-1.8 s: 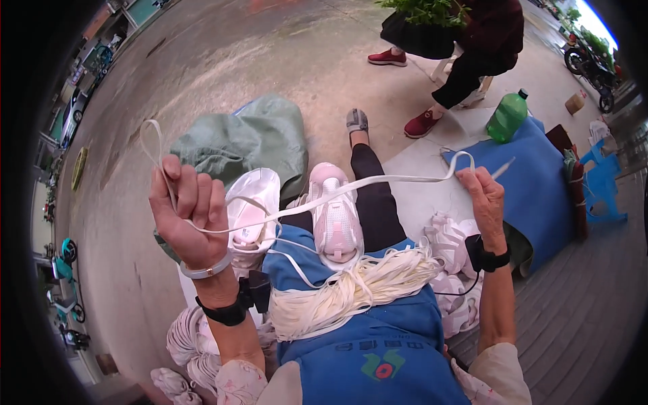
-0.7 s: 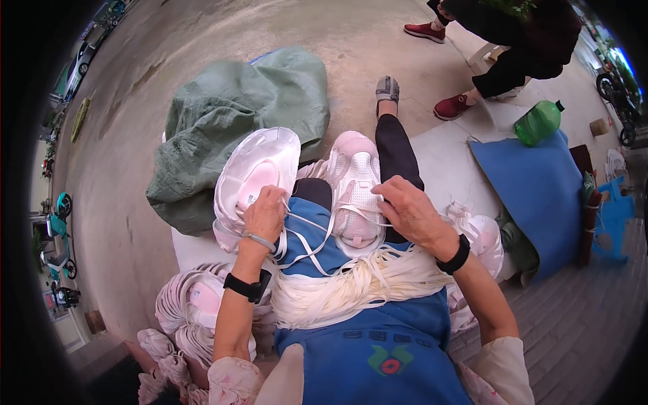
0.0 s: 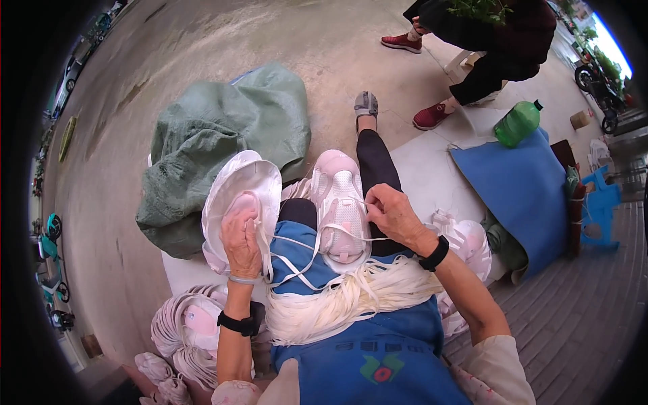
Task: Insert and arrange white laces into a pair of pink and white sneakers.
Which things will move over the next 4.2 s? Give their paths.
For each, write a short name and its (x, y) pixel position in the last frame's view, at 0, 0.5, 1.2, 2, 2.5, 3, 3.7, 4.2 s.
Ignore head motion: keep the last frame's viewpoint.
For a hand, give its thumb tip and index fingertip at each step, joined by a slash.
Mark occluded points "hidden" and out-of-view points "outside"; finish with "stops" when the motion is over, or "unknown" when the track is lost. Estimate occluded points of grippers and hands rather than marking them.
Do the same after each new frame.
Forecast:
white shoelace: (329, 226) (340, 227) (349, 232) (350, 236) (347, 219) (337, 225) (321, 196) (324, 203)
left hand: (251, 220)/(255, 214) (323, 200)/(323, 194) (342, 206)/(340, 205) (345, 207)/(341, 205) (339, 207)/(335, 201) (335, 208)/(331, 202) (317, 212)/(312, 212) (305, 206)/(305, 202)
right hand: (372, 207)/(371, 203) (363, 204)/(364, 200) (359, 204)/(360, 200) (357, 205)/(357, 203) (354, 207)/(351, 202) (348, 207)/(343, 200) (329, 216)/(328, 206) (327, 245)/(326, 243)

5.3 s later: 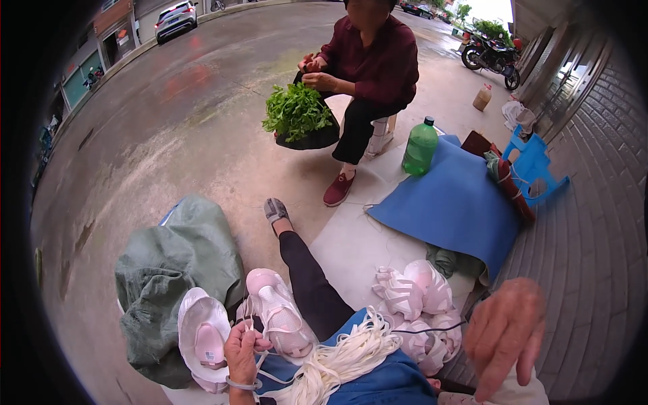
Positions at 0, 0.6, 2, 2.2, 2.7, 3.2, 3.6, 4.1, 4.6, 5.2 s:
white shoelace: (258, 319) (277, 319) (193, 372) (241, 356) (243, 340) (263, 332) (277, 314) (277, 309) stops
left hand: (254, 325)/(257, 321) (273, 332)/(280, 333) unknown
right hand: (507, 383)/(455, 379) (291, 334)/(285, 323) (326, 359)/(323, 352) (305, 334)/(297, 323) (287, 328)/(281, 318) (504, 200)/(493, 195) (358, 270)/(351, 265) (292, 306)/(297, 304) (301, 294)/(302, 291) (307, 297)/(300, 292)

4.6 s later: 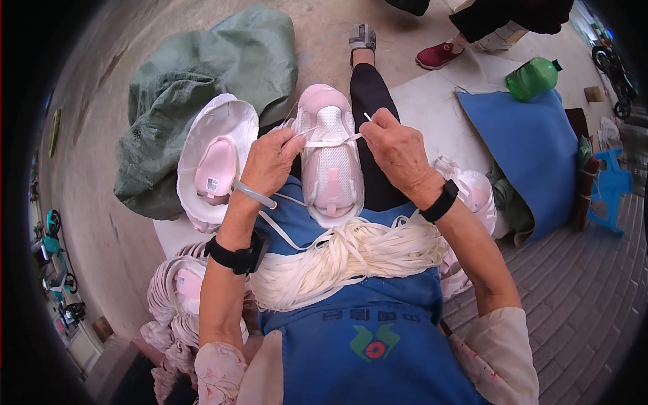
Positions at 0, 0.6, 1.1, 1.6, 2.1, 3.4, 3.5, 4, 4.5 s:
white shoelace: (330, 143) (329, 142) (327, 141) (330, 143) (331, 144) (340, 145) (340, 146) (349, 141) (349, 147)
pink and white mesh sneaker upper: (330, 155) (330, 155) (329, 154) (328, 156) (329, 154) (327, 152) (330, 152) (332, 137) (332, 138)
left hand: (301, 140)/(295, 147) (292, 151)/(293, 146) (306, 145)/(301, 152) (306, 141)/(302, 146) (309, 140)/(305, 144) (307, 166)/(309, 150) (311, 166)/(310, 149) (337, 148)/(326, 142) (339, 163)/(332, 152)
right hand: (367, 137)/(370, 134) (376, 145)/(370, 134) (351, 139)/(355, 139) (358, 140)/(361, 145) (357, 139)/(359, 141) (353, 165)/(357, 150) (353, 169)/(361, 156) (356, 165)/(355, 152) (355, 171)/(353, 160)

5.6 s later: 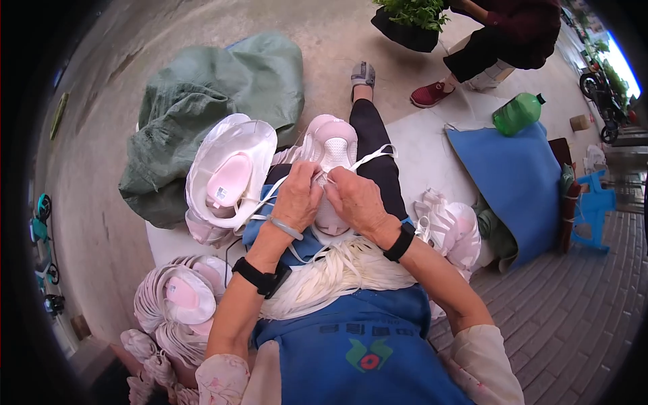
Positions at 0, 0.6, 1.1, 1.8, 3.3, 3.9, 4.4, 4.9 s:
white shoelace: (339, 169) (339, 178) (349, 179) (436, 208) (346, 178) (349, 208) (347, 220) (347, 217)
pink and white mesh sneaker upper: (331, 167) (324, 177) (332, 180) stops
left hand: (316, 183)/(318, 167) (307, 194)/(304, 183) (337, 144)/(316, 129) (345, 134)/(336, 134) (330, 171)/(317, 172) (338, 165)/(316, 169) (332, 194)/(318, 194) (286, 158)/(299, 160)
right hand: (327, 188)/(334, 184) (316, 206)/(324, 202) (368, 197)/(377, 197) (554, 237)/(549, 252) (360, 194)/(366, 184) (357, 259)/(360, 258) (347, 277)/(359, 272) (413, 242)/(399, 237)

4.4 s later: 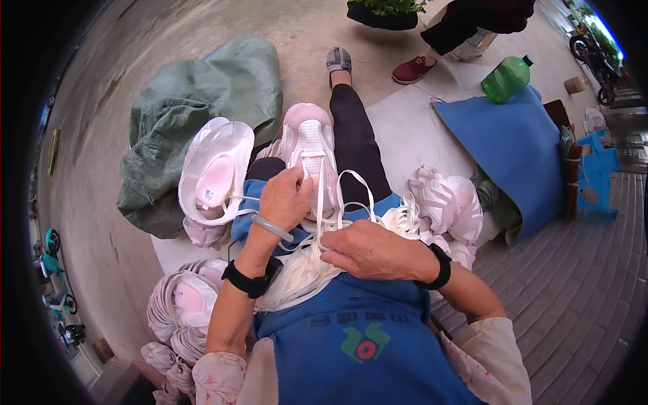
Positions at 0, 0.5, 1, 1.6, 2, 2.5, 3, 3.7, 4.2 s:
white shoelace: (326, 202) (316, 198) (346, 197) (337, 217) (320, 229) (271, 207) (360, 304) (310, 210) (311, 183)
left hand: (312, 180)/(299, 181) (254, 150)/(266, 150) (208, 150)/(215, 154) (216, 176)/(221, 187) (219, 187)/(225, 200) (239, 218)/(247, 231) (252, 231)/(263, 235) (312, 251)/(321, 264) (306, 208)/(323, 215)
right hand: (327, 259)/(341, 254) (385, 215)/(372, 212) (486, 153)/(459, 146) (458, 166)/(443, 148) (457, 170)/(436, 157) (455, 169)/(434, 160) (608, 299)/(595, 311) (325, 203)/(326, 191) (313, 205)/(309, 215)

